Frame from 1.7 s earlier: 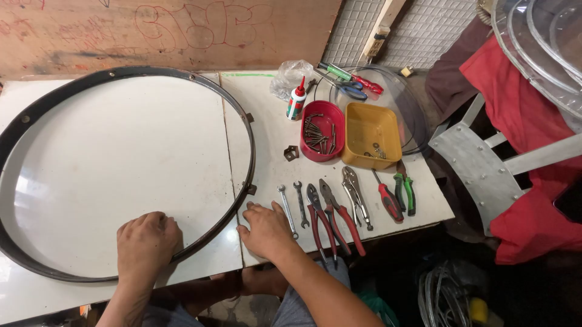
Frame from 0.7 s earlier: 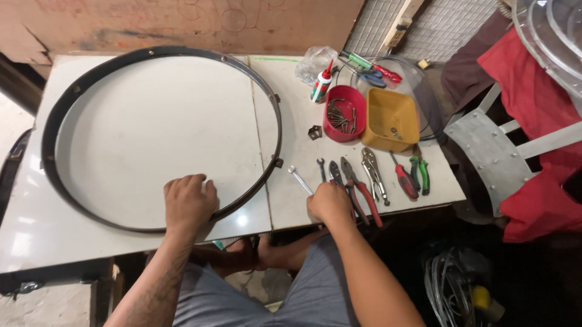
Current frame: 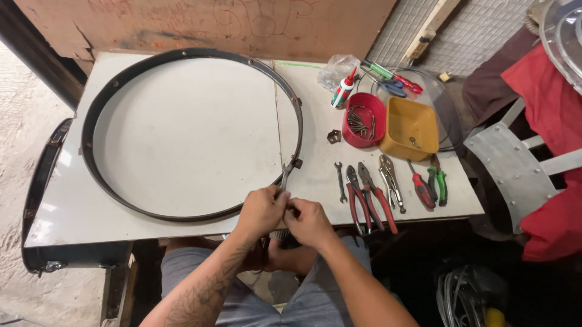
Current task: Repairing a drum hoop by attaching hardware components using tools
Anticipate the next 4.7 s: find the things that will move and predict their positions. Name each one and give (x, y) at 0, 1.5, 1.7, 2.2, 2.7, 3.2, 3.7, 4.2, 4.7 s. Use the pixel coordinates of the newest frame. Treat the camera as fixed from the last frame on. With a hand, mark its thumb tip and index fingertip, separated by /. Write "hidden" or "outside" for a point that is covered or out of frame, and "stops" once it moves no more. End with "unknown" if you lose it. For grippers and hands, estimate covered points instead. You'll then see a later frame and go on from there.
silver combination wrench: (283, 186) (267, 184) (273, 181) (273, 186) (274, 192) (270, 196) (267, 195) (265, 177) (291, 157)
black drum hoop: (192, 134) (192, 148) stops
left hand: (287, 194)/(281, 192) (266, 187)/(264, 186) (272, 182)/(271, 181) (291, 172)/(286, 170) (268, 198)/(265, 200) (261, 203)/(260, 204) (259, 203)/(258, 199) (271, 177)/(265, 178) (295, 161)/(285, 167)
right hand: (287, 214)/(287, 214) (295, 185)/(290, 174) (295, 184)/(297, 163) (295, 184)/(297, 164) (295, 184)/(296, 166) (296, 185)/(295, 167) (295, 186)/(295, 166) (296, 184)/(295, 166) (299, 184)/(299, 168)

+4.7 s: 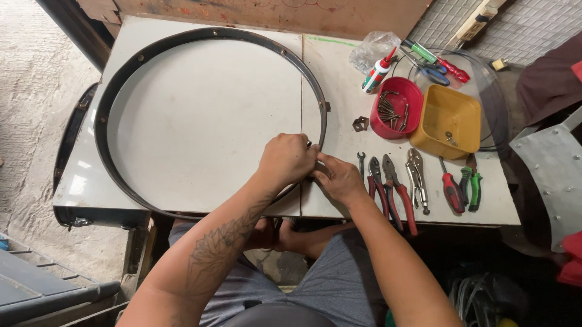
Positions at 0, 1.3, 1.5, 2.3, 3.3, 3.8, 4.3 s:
silver combination wrench: (309, 145) hidden hidden (284, 181) stops
left hand: (313, 149)/(302, 154) (327, 139)/(314, 144) (311, 161)/(297, 166) (281, 184)/(272, 188) (294, 174)/(287, 180) (277, 187)/(266, 194) (297, 171)/(283, 176)

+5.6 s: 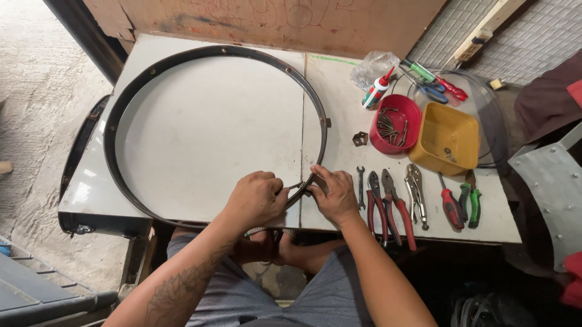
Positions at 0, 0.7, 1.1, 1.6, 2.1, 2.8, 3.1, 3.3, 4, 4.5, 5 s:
left hand: (285, 190)/(272, 198) (316, 164)/(300, 170) (316, 157)/(304, 163) (306, 180)/(295, 184) (275, 198)/(270, 197) (307, 168)/(298, 172) (285, 199)/(280, 204) (275, 213)/(269, 214) (291, 183)/(282, 189) (309, 171)/(292, 179) (277, 210)/(270, 213)

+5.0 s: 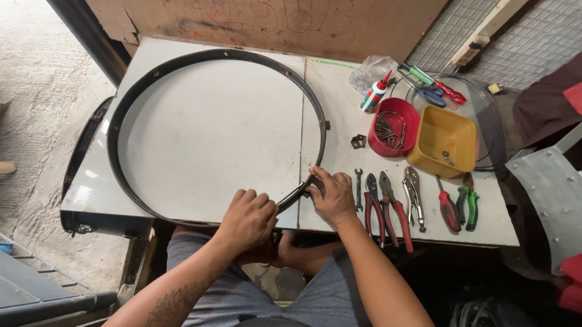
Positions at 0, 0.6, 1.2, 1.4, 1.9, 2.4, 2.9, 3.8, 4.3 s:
silver combination wrench: (283, 200) (281, 190) (291, 187) (294, 186) (281, 199) (285, 185) (284, 190) (281, 200) (277, 191)
left hand: (276, 210)/(269, 214) (278, 193)/(271, 197) (303, 176)/(289, 183) (292, 187)/(280, 195) (272, 212)/(267, 209) (285, 187)/(275, 190) (301, 165)/(294, 169) (271, 214)/(271, 201) (274, 193)/(266, 200)

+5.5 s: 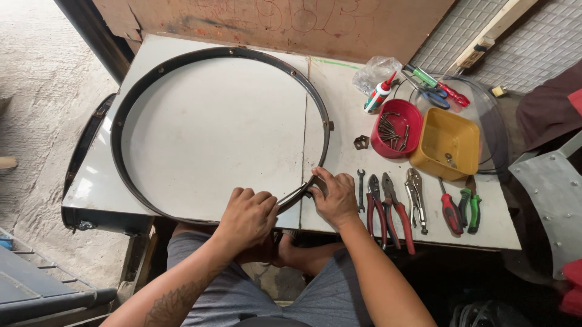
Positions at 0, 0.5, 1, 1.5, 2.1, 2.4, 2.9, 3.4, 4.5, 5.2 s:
silver combination wrench: (284, 198) (270, 189) (267, 194) (294, 186) (294, 188) (294, 188) (282, 200) (288, 186) (288, 192) (283, 196)
left hand: (277, 208)/(273, 204) (263, 202)/(260, 204) (264, 201)/(260, 203) (294, 187)/(284, 192) (302, 176)/(293, 184) (292, 189)/(281, 197) (274, 212)/(270, 207) (285, 187)/(274, 192) (287, 194)/(278, 200) (279, 200)/(276, 203)
right hand: (309, 188)/(317, 168) (317, 191)/(317, 168) (314, 194)/(317, 167) (310, 188)/(317, 168) (309, 188)/(317, 167) (310, 188)/(317, 167) (311, 188)/(315, 169) (307, 189)/(309, 173) (306, 190)/(308, 177) (345, 199)/(356, 191)

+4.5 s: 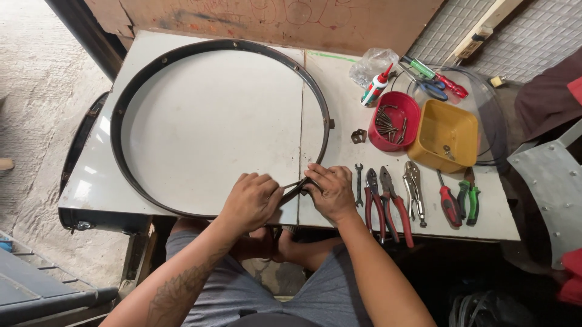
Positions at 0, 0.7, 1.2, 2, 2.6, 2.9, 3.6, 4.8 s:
silver combination wrench: (285, 187) (279, 192) (284, 194) (307, 190) stops
small dark open-end wrench: (358, 185) (358, 185) (353, 194) (345, 192) (342, 193) (353, 197) (345, 191) (332, 178)
left hand: (284, 190)/(274, 196) (275, 195)/(273, 199) (280, 195)/(278, 198) (309, 190)/(305, 192) stops
right hand: (303, 185)/(305, 172) (343, 193)/(353, 185) (350, 205)/(356, 197) (343, 202)/(342, 203) (347, 204)/(352, 204) (359, 188)/(362, 185) (350, 199)/(352, 195) (345, 185)/(338, 182)

